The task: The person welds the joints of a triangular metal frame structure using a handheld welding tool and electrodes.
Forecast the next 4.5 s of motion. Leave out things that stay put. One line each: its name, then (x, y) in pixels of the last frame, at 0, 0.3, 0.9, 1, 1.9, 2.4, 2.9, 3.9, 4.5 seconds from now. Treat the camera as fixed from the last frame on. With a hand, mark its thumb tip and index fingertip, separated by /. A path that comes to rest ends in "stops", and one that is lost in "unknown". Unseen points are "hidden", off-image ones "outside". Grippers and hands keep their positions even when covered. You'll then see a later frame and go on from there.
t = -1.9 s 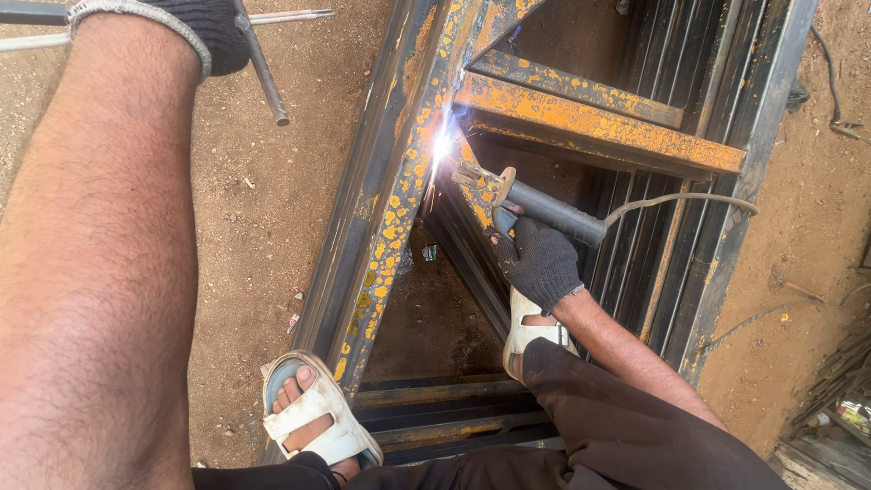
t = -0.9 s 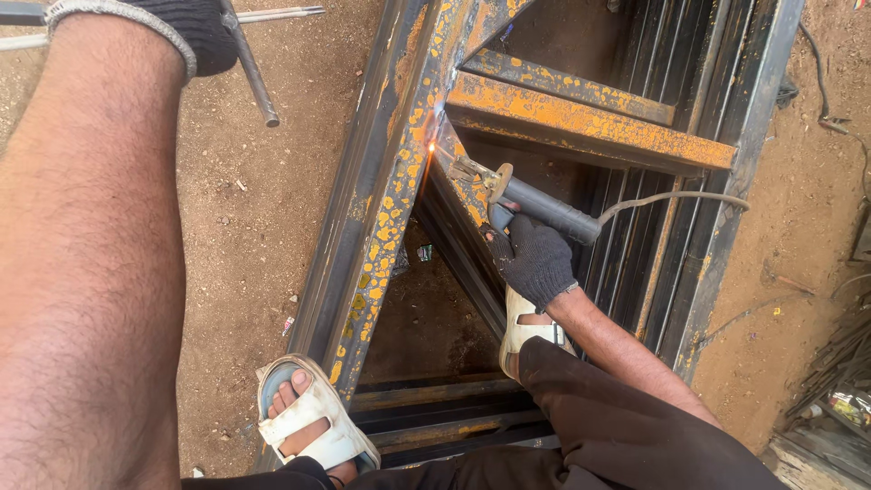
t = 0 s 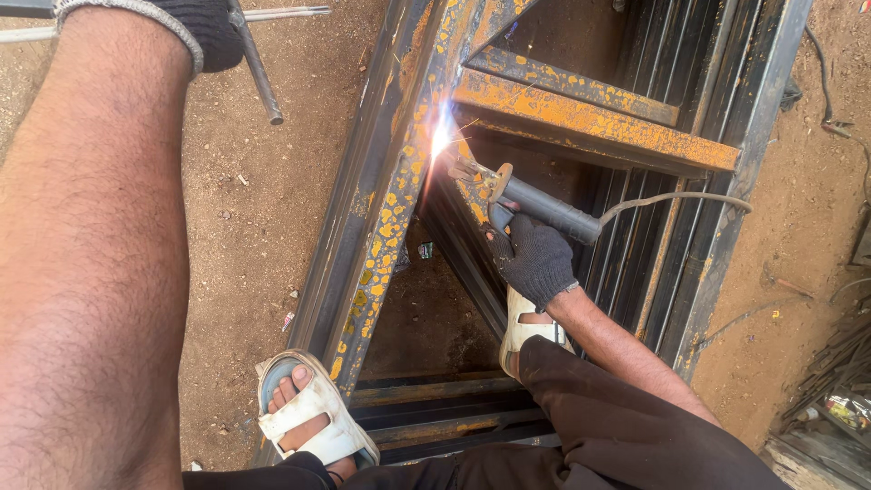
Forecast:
welding electrode holder with dark handle: (525, 199) (526, 199) (525, 199) (525, 199) (537, 195) (535, 197) (544, 198) (581, 170) (626, 115)
T-shaped metal chipping hammer: hidden hidden hidden hidden (237, 20) (55, 4) (62, 7) (57, 15) (52, 23)
right hand: (492, 234)/(515, 231) (493, 235)/(514, 232) (492, 235)/(514, 234) (492, 235)/(514, 234) (501, 229)/(519, 231) (498, 232)/(516, 236) (505, 230)/(517, 228) (552, 177)/(546, 184) (587, 119)/(614, 109)

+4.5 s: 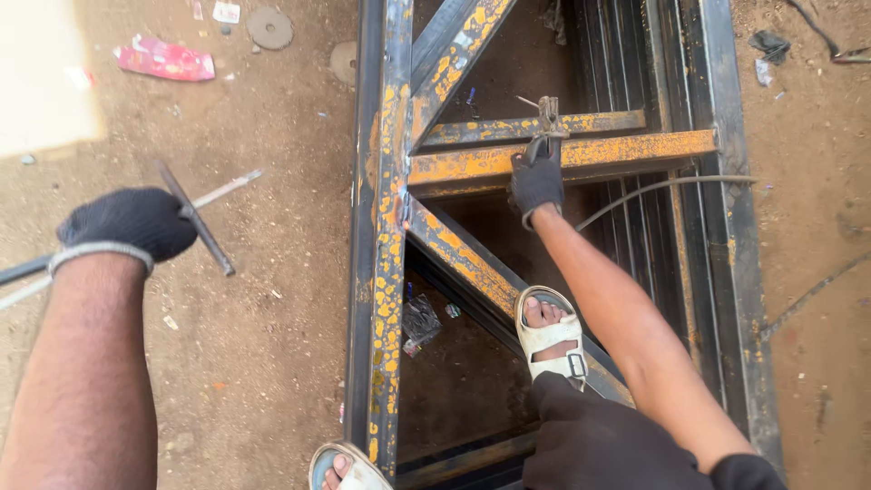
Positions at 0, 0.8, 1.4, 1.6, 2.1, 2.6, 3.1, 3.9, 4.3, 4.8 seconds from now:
welding electrode holder with dark handle: (548, 146) (530, 138) (556, 178) stops
T-shaped metal chipping hammer: (75, 253) (90, 249) (225, 194) (270, 193) (376, 176) (359, 220) (352, 201) (362, 177) (399, 79) (461, 154)
bunch of thin grey welding electrodes: (116, 242) (98, 261) (214, 155) (255, 168) (363, 134) (336, 152) (300, 125) (289, 70) (278, 146) (94, 234)
left hand: (185, 221)/(173, 225) (204, 232)/(190, 234) (241, 134)/(254, 153) (250, 107)/(267, 122) (361, 70)/(376, 96) (348, 140)/(365, 149) (308, 110)/(318, 114) (329, 76)/(339, 107) (321, 162)/(275, 140) (163, 223)/(136, 228)
right hand: (521, 158)/(544, 141) (494, 161)/(523, 160) (461, 216)/(487, 200) (402, 275)/(434, 239) (410, 243)/(412, 247) (388, 237)/(386, 241) (368, 198)/(375, 232) (369, 231)/(373, 208) (400, 156)/(406, 166) (455, 184)/(444, 205)

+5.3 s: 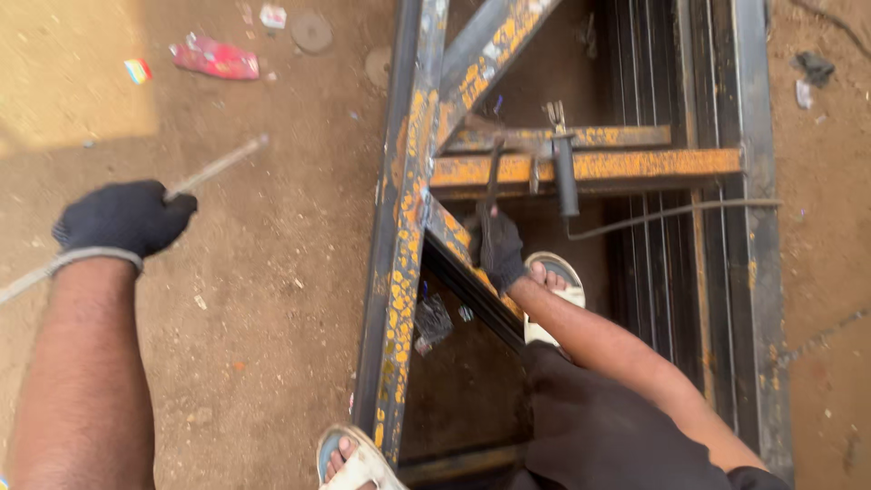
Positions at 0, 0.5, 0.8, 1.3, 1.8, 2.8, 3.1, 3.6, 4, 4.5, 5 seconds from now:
T-shaped metal chipping hammer: (493, 177) (477, 205) (480, 206) (497, 147) (490, 140) (471, 160) (471, 149) (475, 143) (485, 128) (488, 122) (475, 142)
bunch of thin grey welding electrodes: (125, 222) (143, 231) (137, 243) (130, 226) (125, 219) (132, 243) (139, 244) (138, 239) (137, 236) (145, 227) (145, 233)
left hand: (186, 206)/(158, 211) (205, 206)/(179, 207) (192, 222)/(165, 220) (186, 217)/(161, 218) (191, 218)/(165, 223) (195, 219)/(168, 217) (202, 221)/(181, 221) (200, 220)/(178, 222) (202, 218)/(178, 221) (208, 217)/(185, 219) (209, 220)/(187, 222)
right hand: (487, 211)/(471, 233) (481, 217)/(472, 252) (480, 214)/(472, 244) (488, 179)/(487, 196) (480, 189)/(487, 202) (483, 176)/(492, 182) (481, 168)/(490, 176) (479, 163)/(488, 175) (482, 158)/(490, 169) (481, 156)/(492, 167) (476, 175)/(486, 189)

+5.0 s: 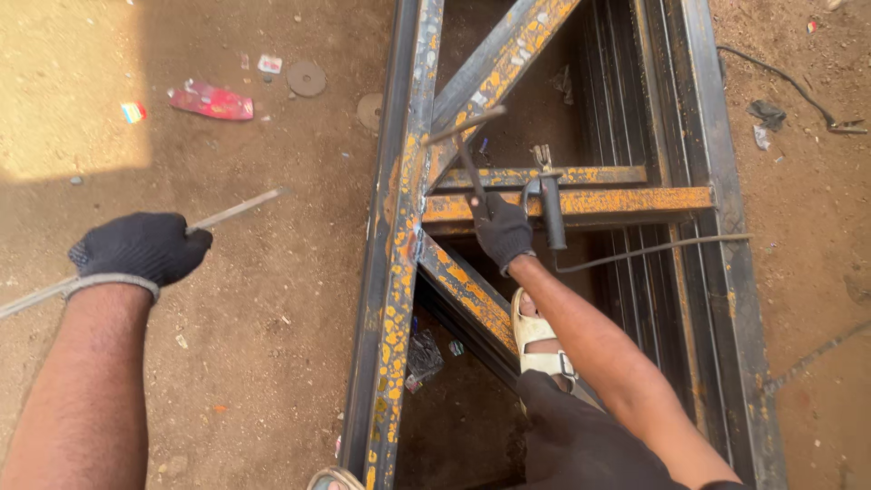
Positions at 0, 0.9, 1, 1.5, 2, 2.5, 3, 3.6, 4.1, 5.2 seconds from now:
T-shaped metal chipping hammer: (472, 170) (465, 223) (481, 210) (472, 230) (494, 208) (475, 233) (489, 233) (476, 253) (497, 229) (490, 246)
bunch of thin grey welding electrodes: (137, 253) (139, 256) (144, 248) (145, 256) (144, 251) (146, 247) (150, 247) (152, 245) (147, 238) (150, 246)
left hand: (205, 241)/(181, 243) (215, 239)/(192, 239) (214, 237)/(193, 238) (217, 237)/(196, 236) (220, 238)/(193, 243) (223, 235)/(196, 241) (218, 232)/(196, 236) (219, 228)/(194, 233) (214, 226)/(186, 243) (209, 230)/(178, 239)
right hand: (473, 201)/(481, 215) (468, 244)/(465, 249) (473, 245)/(470, 251) (476, 251)/(479, 259) (483, 243)/(487, 252) (481, 263)/(486, 269) (489, 267)/(489, 274) (480, 276)/(486, 281) (488, 270)/(489, 279) (488, 276)/(494, 283)

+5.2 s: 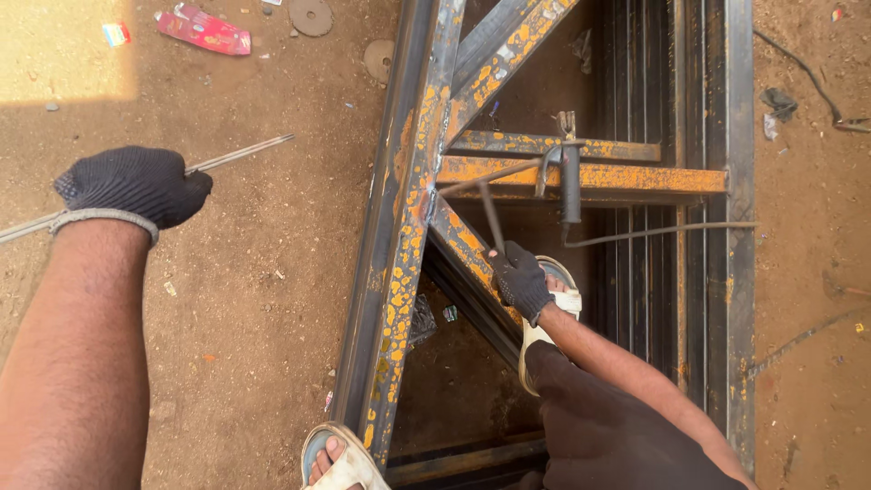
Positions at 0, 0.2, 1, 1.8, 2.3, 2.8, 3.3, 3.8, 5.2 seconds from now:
T-shaped metal chipping hammer: (493, 218) (483, 225) (469, 235) (485, 226) (477, 234) (495, 213) (471, 218) (591, 88) (477, 250)
bunch of thin grey welding electrodes: (133, 191) (131, 187) (141, 193) (146, 186) (142, 190) (153, 191) (254, 186) (221, 173) (296, 133)
left hand: (199, 177)/(164, 185) (195, 178)/(163, 184) (214, 183)/(186, 188) (211, 180)/(179, 192) (216, 182)/(182, 198) (232, 191)/(205, 200) (309, 187)/(287, 187) (293, 172)/(264, 184) (335, 127)/(318, 132)
right hand: (489, 248)/(494, 256) (485, 255)/(487, 263) (476, 263)/(476, 266) (481, 259)/(483, 265) (481, 264)/(485, 262) (479, 253)/(479, 262) (471, 250)/(472, 258) (581, 140)/(573, 137) (467, 259)/(456, 260)

